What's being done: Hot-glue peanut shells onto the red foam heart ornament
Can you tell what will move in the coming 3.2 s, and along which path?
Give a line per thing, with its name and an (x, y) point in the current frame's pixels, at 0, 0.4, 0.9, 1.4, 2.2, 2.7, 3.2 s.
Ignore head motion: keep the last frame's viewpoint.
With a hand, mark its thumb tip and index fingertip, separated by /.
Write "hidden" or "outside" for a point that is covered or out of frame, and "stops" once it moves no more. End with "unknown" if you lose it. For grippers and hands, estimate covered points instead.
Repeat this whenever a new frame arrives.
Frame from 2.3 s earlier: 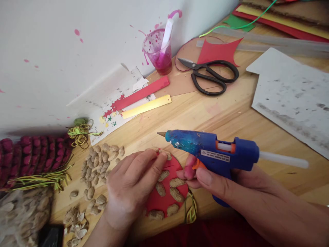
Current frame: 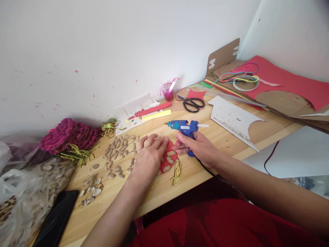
left hand: (164, 149)/(170, 140) (153, 143)/(160, 140) (162, 139)/(169, 137) (162, 139)/(169, 139) (155, 136)/(153, 127) (156, 143)/(155, 129) (161, 137)/(164, 135)

